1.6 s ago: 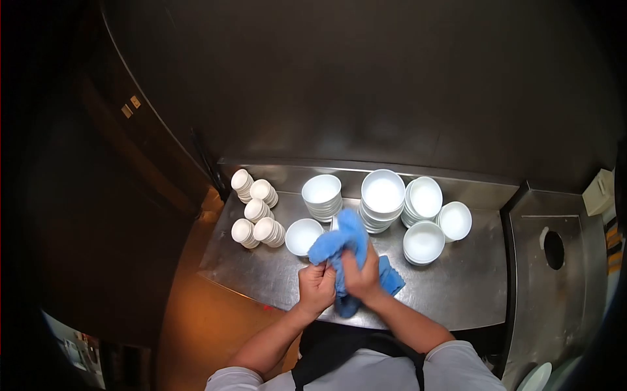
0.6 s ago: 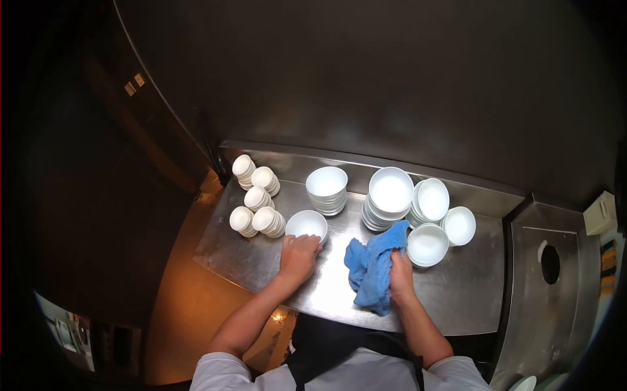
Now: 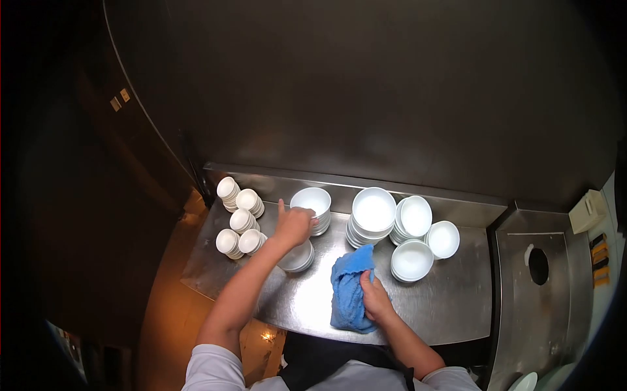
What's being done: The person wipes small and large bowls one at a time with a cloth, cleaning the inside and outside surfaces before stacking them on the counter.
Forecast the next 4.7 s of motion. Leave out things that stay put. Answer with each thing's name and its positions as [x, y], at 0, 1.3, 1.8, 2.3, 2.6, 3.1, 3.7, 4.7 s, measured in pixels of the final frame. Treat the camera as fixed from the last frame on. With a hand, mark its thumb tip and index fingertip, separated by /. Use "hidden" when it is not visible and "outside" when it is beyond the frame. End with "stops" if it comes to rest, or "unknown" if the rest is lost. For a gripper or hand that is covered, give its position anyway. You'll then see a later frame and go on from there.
blue cloth: [351, 284] [347, 265] [347, 281] [332, 280] [344, 291] [368, 275] [354, 284] [344, 275]
white bowl: [311, 203] [343, 288] [333, 271] [316, 288] [324, 283] [344, 278] [334, 269] hidden
left hand: [315, 220]/[311, 220] [339, 302]/[343, 300] [326, 263]/[338, 250] [314, 261]/[338, 265] [315, 262]/[329, 267] [319, 268]/[339, 263] [348, 293]/[351, 279] [309, 239]/[305, 223]
right hand: [366, 269]/[350, 271] [348, 266]/[342, 254] [336, 289]/[328, 281] [327, 323]/[322, 290] [312, 317]/[315, 292] [379, 249]/[370, 258] [363, 241]/[339, 249] [367, 249]/[343, 252]

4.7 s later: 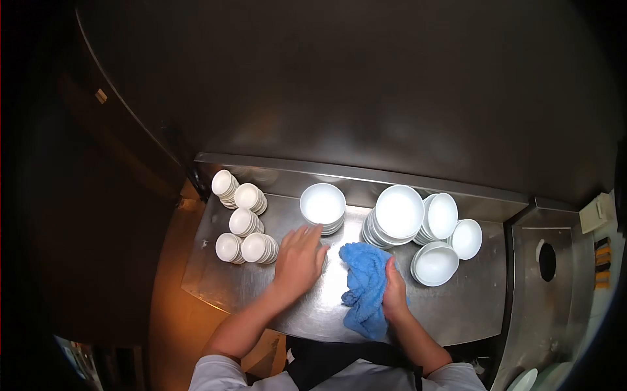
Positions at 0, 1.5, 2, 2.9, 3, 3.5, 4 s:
blue cloth: [366, 286] [387, 303] [381, 303] [406, 278] [389, 278] [396, 284] [402, 296]
white bowl: [322, 203] [322, 203] [325, 202] [348, 226] [350, 231] [359, 258] [370, 288]
left hand: [327, 249]/[321, 230] [322, 229]/[319, 224] [324, 229]/[320, 225] [346, 247]/[354, 241] [369, 289]/[369, 280] [383, 314]/[385, 307] [380, 309]/[361, 267]
right hand: [393, 257]/[364, 259] [422, 278]/[388, 277] [413, 278]/[381, 277] [399, 292]/[399, 267] [377, 296]/[392, 264] [395, 294]/[390, 270] [400, 286]/[388, 280]

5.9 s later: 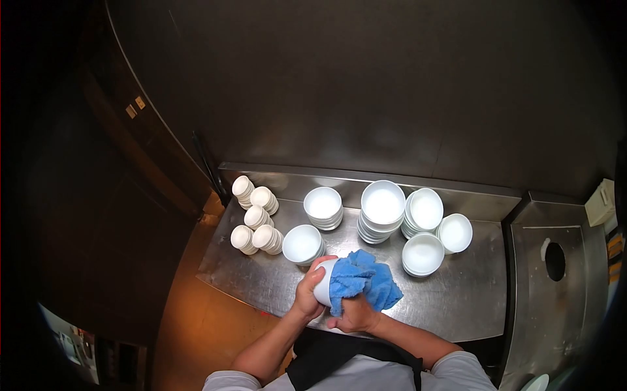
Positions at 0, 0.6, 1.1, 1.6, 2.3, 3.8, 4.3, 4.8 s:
blue cloth: [350, 278] [334, 287] [340, 279] [327, 291] [335, 288] [328, 260] [360, 279] [371, 280]
white bowl: [326, 282] [317, 283] [322, 284] [312, 290] [308, 288] [326, 292] [294, 240] [301, 241]
left hand: [321, 269]/[335, 258] [307, 279]/[325, 260] [315, 271]/[320, 264] [308, 268]/[326, 271] [309, 278]/[315, 265] [327, 298]/[324, 291] [314, 256]/[310, 254] [308, 216]/[313, 204]
right hand: [323, 324]/[325, 288] [315, 317]/[316, 290] [311, 308]/[322, 286] [302, 317]/[307, 295] [305, 319]/[308, 295] [327, 268]/[326, 255] [369, 270]/[357, 268] [392, 270]/[377, 265]

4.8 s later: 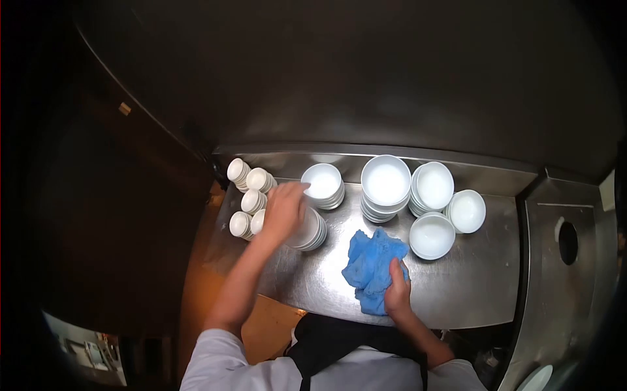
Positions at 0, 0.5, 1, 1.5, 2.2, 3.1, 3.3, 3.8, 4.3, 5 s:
blue cloth: [374, 269] [352, 271] [334, 283] [336, 288] [348, 287] [375, 275] [372, 273] [346, 247] [336, 240] [323, 256]
white bowl: [321, 182] [321, 182] [321, 182] [321, 181] [318, 180] [316, 181] [318, 182] hidden hidden [316, 237]
left hand: [304, 200]/[308, 187] [301, 195]/[306, 196] [295, 191]/[304, 192] [300, 193]/[307, 193] [324, 198]/[320, 193] [319, 199]/[316, 194] [322, 195]/[318, 192] [349, 270]/[355, 259] [342, 265]/[344, 261] [300, 237]/[312, 214]
right hand: [396, 259]/[381, 252] [376, 264]/[365, 251] [355, 283]/[345, 263] [360, 291]/[350, 271] [375, 285]/[361, 269] [408, 262]/[385, 254] [407, 259]/[382, 252] [329, 258]/[338, 234] [325, 258]/[340, 231] [309, 260]/[315, 243]

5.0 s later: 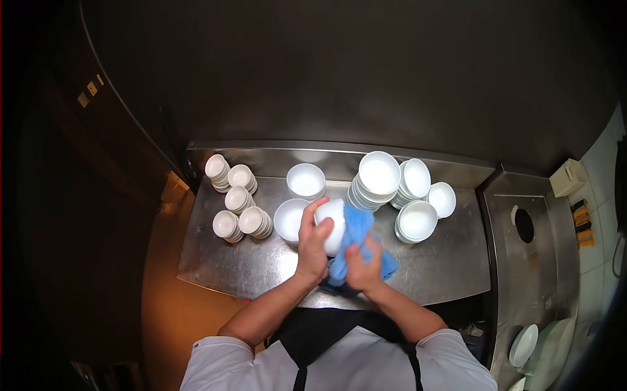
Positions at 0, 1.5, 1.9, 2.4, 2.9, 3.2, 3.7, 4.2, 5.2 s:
blue cloth: [355, 238] [376, 233] [353, 231] [355, 254] [364, 242] [371, 243] [376, 250] [381, 235] [398, 228]
white bowl: [331, 226] [345, 239] [330, 220] [326, 203] [294, 218] stops
white bowl: [306, 180] [306, 180] [306, 180] [306, 180] [306, 180] [306, 180] [306, 180] [317, 159] [372, 234]
left hand: [330, 222]/[330, 202] [321, 219]/[337, 215] [329, 233]/[337, 224] [339, 235]/[342, 227] [308, 241]/[310, 233] [288, 189]/[296, 178] [293, 193]/[291, 195] [312, 174]/[316, 174] [347, 252]/[358, 224]
right hand: [344, 242]/[342, 227] [368, 222]/[366, 215] [327, 269]/[330, 248] [364, 221]/[348, 217] [385, 215]/[364, 214] [394, 219]/[374, 215] [405, 230]/[386, 223] [388, 231]/[384, 221] [401, 203]/[383, 199]

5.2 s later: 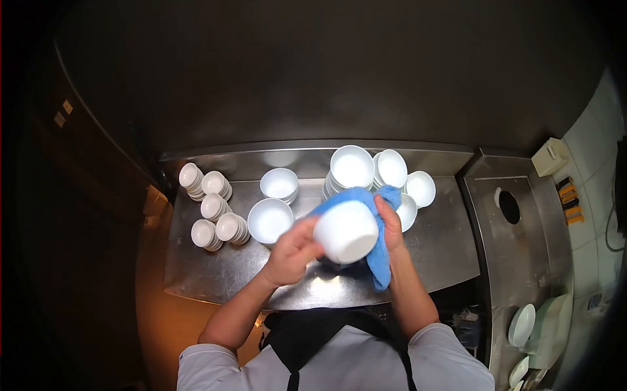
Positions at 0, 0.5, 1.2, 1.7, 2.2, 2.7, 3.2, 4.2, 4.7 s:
blue cloth: [374, 223] [324, 240] [332, 228] [367, 212] [341, 199] [346, 232] [347, 234] [341, 248] [323, 254]
white bowl: [347, 232] [305, 224] [304, 229] [326, 225] [331, 233] [267, 213] [267, 219] stops
left hand: [323, 252]/[331, 223] [295, 204]/[320, 198] [303, 233]/[302, 201] [300, 224]/[312, 212] [339, 268]/[341, 257] [280, 239]/[282, 229] [259, 203]/[263, 192] [264, 201]/[267, 201] [234, 192]/[244, 176]
right hand: [376, 196]/[356, 194] [318, 262]/[316, 251] [307, 261]/[304, 241] [360, 198]/[359, 195] [352, 194]/[331, 198] [363, 202]/[337, 204] [372, 206]/[349, 205] [356, 233]/[342, 230] [313, 248]/[310, 242]

